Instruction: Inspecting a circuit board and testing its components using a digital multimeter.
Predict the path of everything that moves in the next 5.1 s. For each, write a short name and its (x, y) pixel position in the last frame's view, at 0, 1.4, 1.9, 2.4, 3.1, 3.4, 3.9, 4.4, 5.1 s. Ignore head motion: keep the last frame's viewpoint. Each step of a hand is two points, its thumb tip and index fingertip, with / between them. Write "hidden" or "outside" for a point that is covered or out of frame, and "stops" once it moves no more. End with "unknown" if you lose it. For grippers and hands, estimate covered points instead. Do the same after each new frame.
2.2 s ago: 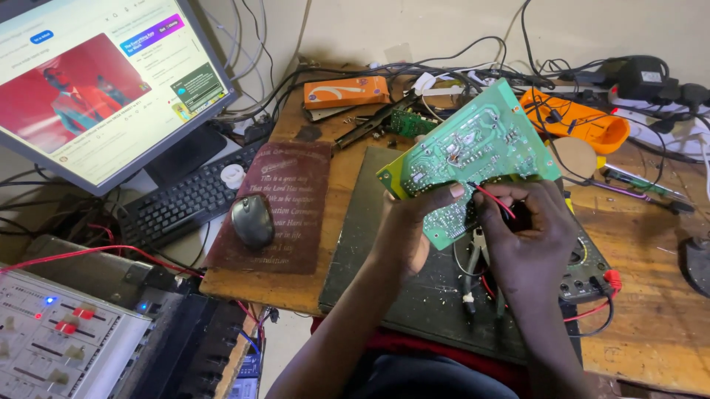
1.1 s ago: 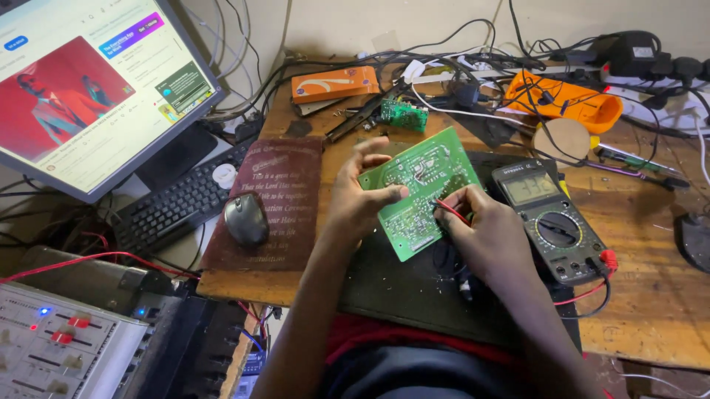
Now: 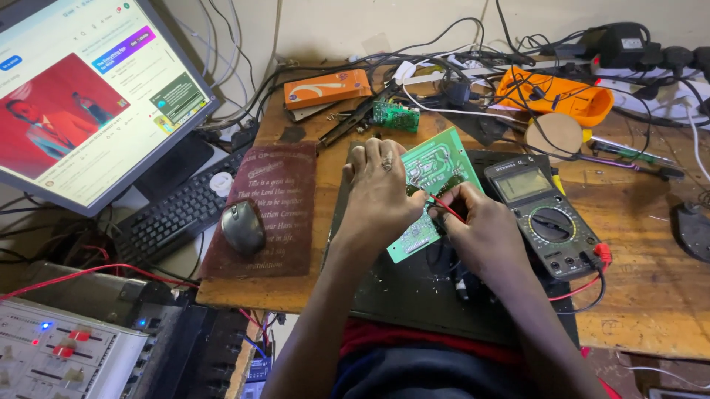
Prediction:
red test lead: (447, 207) (454, 201) (439, 202) (433, 200) (439, 198) (440, 198) (573, 292) (575, 292) (513, 296)
black test lead: (591, 301) (593, 303) (593, 303) (592, 303) (592, 303) (592, 303) (592, 303) (594, 304) (452, 257)
left hand: (421, 198)/(403, 161) (423, 200)/(404, 160) (423, 199)/(404, 161) (421, 201)/(406, 162) (423, 200)/(407, 162) (421, 199)/(406, 162) (422, 200)/(407, 162) (421, 200)/(407, 162) (397, 182)/(387, 168)
right hand: (442, 218)/(442, 209) (444, 207)/(446, 205) (443, 200)/(446, 204) (444, 203)/(446, 214) (450, 201)/(450, 216) (452, 199)/(449, 212) (453, 198)/(450, 210) (449, 196)/(450, 210) (491, 201)/(485, 191)

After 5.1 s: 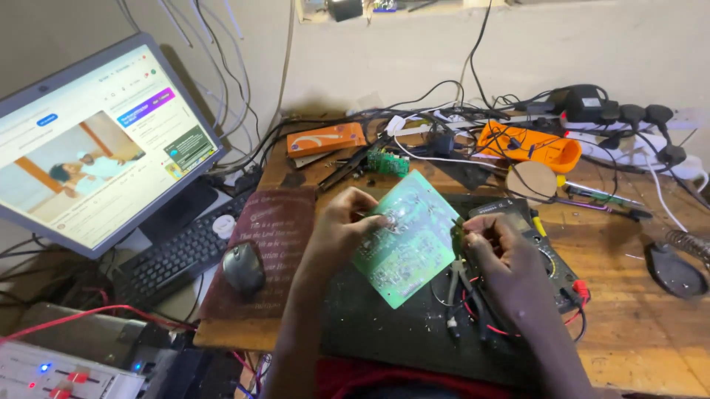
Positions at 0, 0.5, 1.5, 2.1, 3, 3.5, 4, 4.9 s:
green and yellow circuit board: (407, 237) (434, 207) (454, 225) (454, 226) (386, 197) (347, 202) (328, 209) (357, 223)
red test lead: (499, 330) (466, 354) stops
black test lead: (442, 294) (422, 297) stops
solder wire bundle: hidden (417, 244) (417, 244) (417, 244) (417, 244) (402, 236) (408, 225) (537, 235)
left hand: (390, 224)/(380, 212) (399, 223)/(393, 238) (405, 242)/(414, 219) (389, 230)/(401, 219) (336, 218)/(344, 206) (317, 234)/(313, 222) (307, 231)/(297, 221) (306, 239)/(310, 222)
right hand: (474, 241)/(469, 232) (511, 196)/(462, 184) (496, 250)/(494, 214) (495, 262)/(491, 230) (469, 253)/(470, 218) (423, 252)/(419, 226) (424, 249)/(417, 233) (528, 240)/(544, 220)

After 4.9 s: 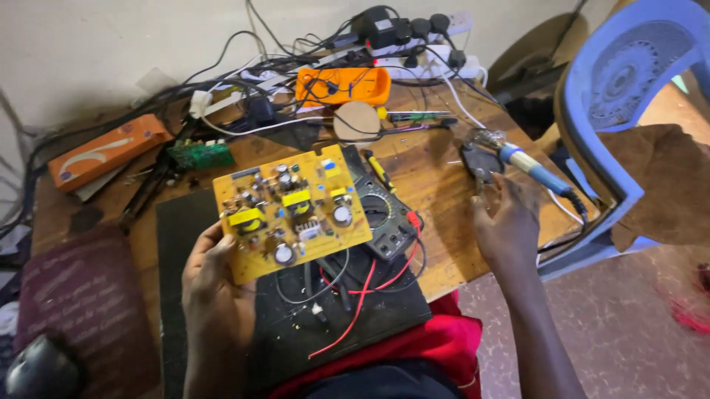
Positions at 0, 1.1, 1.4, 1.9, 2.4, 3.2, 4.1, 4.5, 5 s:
green and yellow circuit board: (292, 211) (328, 197) (340, 195) stops
digital multimeter: (379, 208) (486, 189) (451, 178) (335, 215) (341, 227) (358, 232) (369, 233) (373, 239) (372, 238)
black needle-nose pliers: (331, 286) (331, 286) (331, 286) (331, 286) (331, 286) (410, 239) (463, 224) (534, 189) (457, 221)
solder wire bundle: (488, 194) (571, 224) (599, 235) stops
left hand: (230, 241)/(235, 219) (311, 224)/(279, 205) (325, 221)/(303, 196) (327, 205)/(334, 199) (334, 211)/(340, 216) (353, 214)/(359, 216) (350, 228)/(376, 221) (355, 233)/(381, 234) (364, 238)/(372, 231)
right hand: (480, 199)/(495, 176) (542, 201)/(523, 184) (511, 190)/(495, 177) (450, 186)/(449, 181) (413, 195)/(420, 189) (399, 252)/(414, 224) (481, 214)/(448, 188) (538, 192)/(550, 162) (452, 241)/(453, 222)

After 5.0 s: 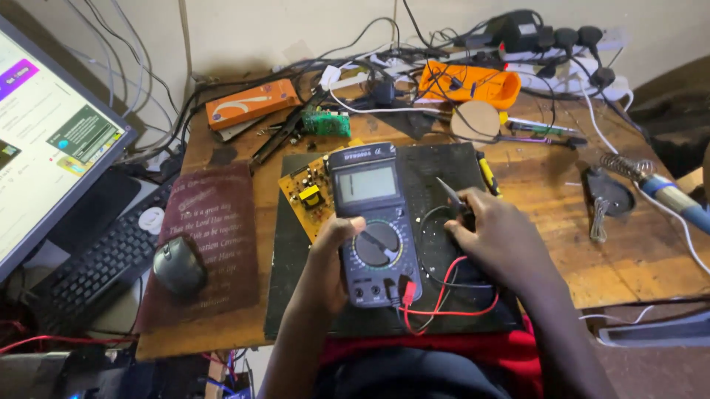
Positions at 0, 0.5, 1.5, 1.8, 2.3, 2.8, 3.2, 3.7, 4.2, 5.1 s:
digital multimeter: (373, 226) (433, 224) (530, 141) (494, 139) (460, 185) (467, 186) (470, 188) (472, 190) (471, 191) (473, 196)
red test lead: (455, 299) (455, 299) (493, 265) (491, 234) (473, 298) stops
black test lead: (433, 255) (522, 207) (550, 263) (552, 251) (541, 299) stops
black needle-nose pliers: (458, 207) (646, 177) (589, 144) (543, 129) (499, 166) (495, 202) (497, 202) (544, 198) (520, 187) (523, 204)
left hand: (367, 224)/(374, 218) (431, 221)/(436, 192) (521, 317)/(543, 273) (530, 276)/(502, 270) (456, 189)/(448, 173) (457, 217)/(451, 172) (460, 217)/(453, 168) (458, 214)/(452, 167) (456, 214)/(453, 165) (469, 208)/(459, 160)
right hand: (452, 228)/(453, 210) (617, 183)/(647, 145) (548, 138)/(544, 121) (509, 131)/(507, 127) (461, 170)/(461, 168) (474, 217)/(481, 195) (478, 211)/(480, 201) (501, 189)/(509, 181) (498, 181)/(492, 182) (501, 182)/(494, 189)

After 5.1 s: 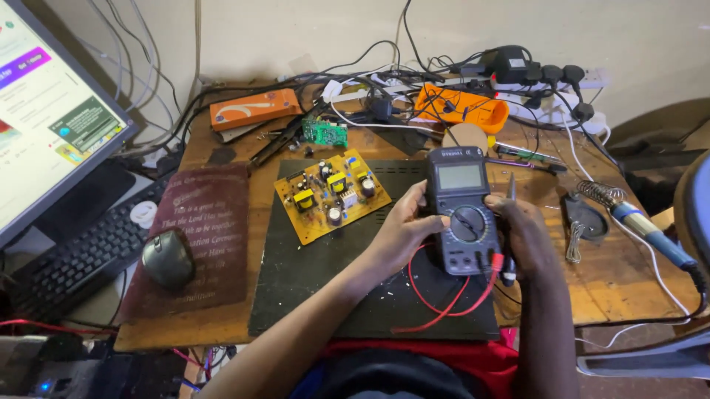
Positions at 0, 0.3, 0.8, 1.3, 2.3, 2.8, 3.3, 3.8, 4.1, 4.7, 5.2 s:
green and yellow circuit board: (332, 195) (332, 195) (332, 195) (348, 191) (352, 213) (377, 178) (380, 181) (384, 174) (384, 175) (382, 197) (387, 193)
digital multimeter: (463, 211) (478, 219) (515, 229) (504, 236) stops
black needle-nose pliers: (509, 222) (523, 228) (559, 225) (542, 247) (547, 262) stops
left hand: (459, 222)/(452, 177) (448, 219)/(436, 187) (428, 221)/(442, 203) (370, 190)/(331, 161) (370, 204)/(331, 180) (387, 189)/(338, 133) (381, 188)/(340, 149) (387, 188)/(335, 140) (388, 188)/(337, 140) (388, 198)/(334, 151) (389, 206)/(348, 159)
right hand: (490, 201)/(483, 207) (501, 208)/(495, 215) (532, 217)/(537, 234) (524, 226)/(527, 223) (395, 222)/(403, 196) (409, 203)/(421, 163) (398, 198)/(405, 163) (407, 197)/(411, 166) (418, 190)/(414, 175) (416, 193)/(407, 178) (431, 189)/(420, 169)

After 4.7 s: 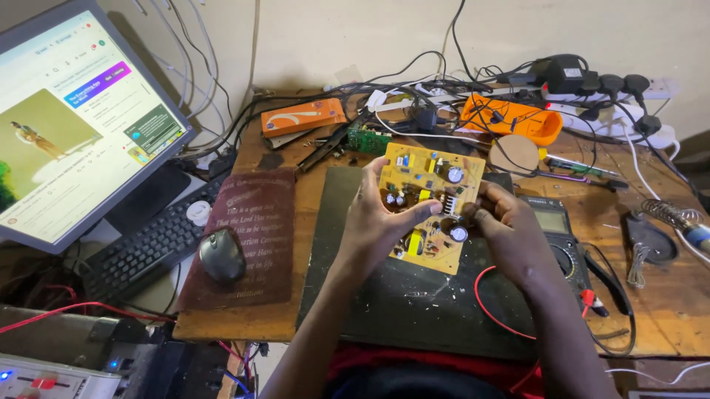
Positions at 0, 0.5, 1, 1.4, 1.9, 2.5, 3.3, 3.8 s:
green and yellow circuit board: (430, 206) (435, 203) (438, 199) (433, 200) (438, 197) (439, 196) stops
left hand: (439, 208)/(384, 160) (440, 215)/(397, 168) (440, 225)/(398, 182) (437, 222)/(396, 180) (393, 199)/(398, 196) (402, 200)/(389, 177) (398, 188)/(396, 195) (402, 186)/(397, 183)
right hand: (464, 204)/(455, 188) (479, 200)/(469, 179) (477, 201)/(475, 199) (484, 208)/(470, 195) (462, 211)/(466, 194) (461, 212)/(466, 189) stops

